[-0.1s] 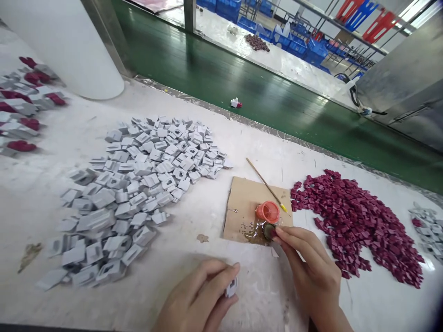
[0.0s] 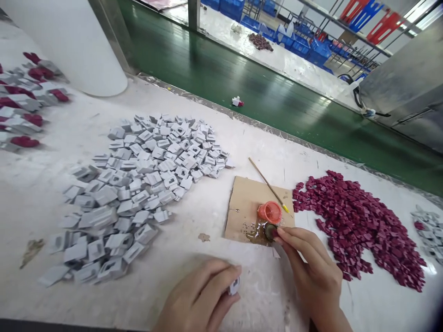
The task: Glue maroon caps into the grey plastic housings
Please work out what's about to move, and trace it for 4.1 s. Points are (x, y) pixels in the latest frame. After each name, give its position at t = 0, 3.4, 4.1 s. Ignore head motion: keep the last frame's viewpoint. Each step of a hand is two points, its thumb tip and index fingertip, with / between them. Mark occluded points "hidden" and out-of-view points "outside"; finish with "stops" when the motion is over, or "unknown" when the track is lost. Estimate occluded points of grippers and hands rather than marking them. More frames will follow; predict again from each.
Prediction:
grey plastic housing: (234, 286) (173, 69) (173, 69)
maroon cap: (276, 234) (179, 71) (179, 71)
maroon cap: hidden (275, 230) (243, 278)
right hand: (281, 239)/(277, 235) (284, 240)/(276, 232) (254, 290)/(249, 282)

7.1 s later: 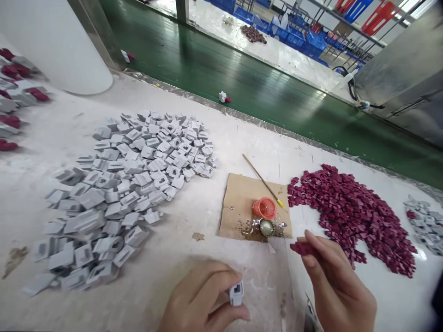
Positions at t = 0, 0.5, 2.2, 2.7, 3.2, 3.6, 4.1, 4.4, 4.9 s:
grey plastic housing: (236, 293) (233, 283) (268, 114) (254, 109) stops
maroon cap: (302, 247) (270, 228) (279, 112) hidden hidden hidden hidden hidden hidden
grey plastic housing: hidden hidden hidden hidden (201, 177) (215, 265) (235, 295) (233, 291) (233, 286)
maroon cap: hidden hidden hidden hidden hidden (296, 251) (284, 235) (272, 229) (258, 290)
left hand: (247, 310)/(238, 283) (243, 285)/(238, 276) (281, 120)/(279, 112) (245, 151)/(242, 142) (225, 173)/(222, 162) (216, 278)/(219, 248) (243, 317)/(243, 286) (236, 301)/(238, 281) (245, 290)/(231, 289)
right hand: (303, 254)/(305, 236) (279, 237)/(271, 229) (330, 265)/(339, 263) unknown

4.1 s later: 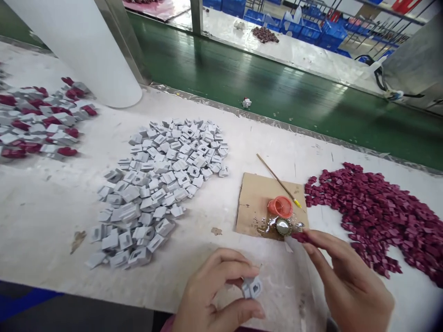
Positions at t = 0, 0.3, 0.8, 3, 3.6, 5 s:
grey plastic housing: (253, 288) (250, 288) (251, 284) (169, 76) stops
maroon cap: (301, 237) (288, 230) (275, 291) (174, 79) stops
grey plastic housing: hidden hidden hidden hidden (259, 284) (252, 274)
maroon cap: hidden hidden hidden (348, 257) (320, 241) (268, 280)
left hand: (261, 307)/(261, 278) (254, 294)/(255, 274) (262, 284)/(248, 283) (233, 184)/(241, 183) (250, 291)/(268, 278) (265, 288)/(261, 274)
right hand: (307, 246)/(306, 236) (296, 236)/(287, 228) (279, 280)/(276, 275) (369, 263)/(346, 249) (334, 248)/(330, 235) (277, 288)/(271, 282)

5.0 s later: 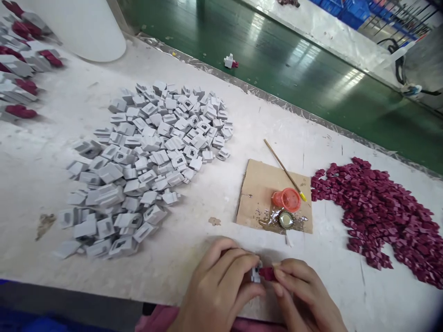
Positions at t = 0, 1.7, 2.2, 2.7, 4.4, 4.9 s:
grey plastic housing: (255, 272) (288, 76) stops
maroon cap: (267, 273) (287, 83) stops
grey plastic housing: hidden hidden (232, 273) (250, 298) (295, 85) (311, 76)
maroon cap: hidden hidden (355, 271) (299, 225) (404, 52) (440, 26)
left hand: (266, 284)/(262, 269) (236, 157)/(240, 163) (207, 245)/(221, 251) (252, 307)/(261, 294) (298, 99)/(306, 85) (287, 104)/(280, 95)

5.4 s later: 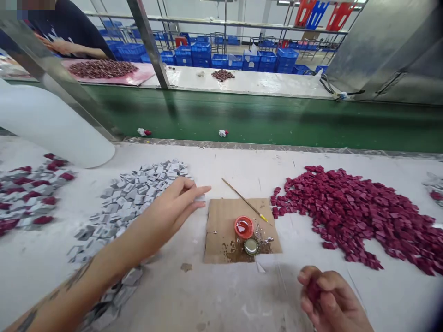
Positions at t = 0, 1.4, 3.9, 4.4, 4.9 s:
maroon cap: (313, 290) (250, 248) hidden hidden hidden
maroon cap: hidden hidden hidden (313, 281) (259, 244)
right hand: (321, 292)/(314, 292) (260, 253)/(249, 248) unknown

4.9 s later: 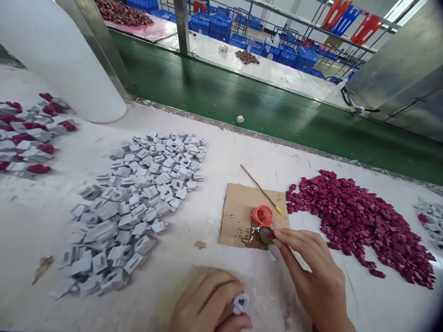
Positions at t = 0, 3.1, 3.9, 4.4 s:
maroon cap: (273, 234) (256, 110) stops

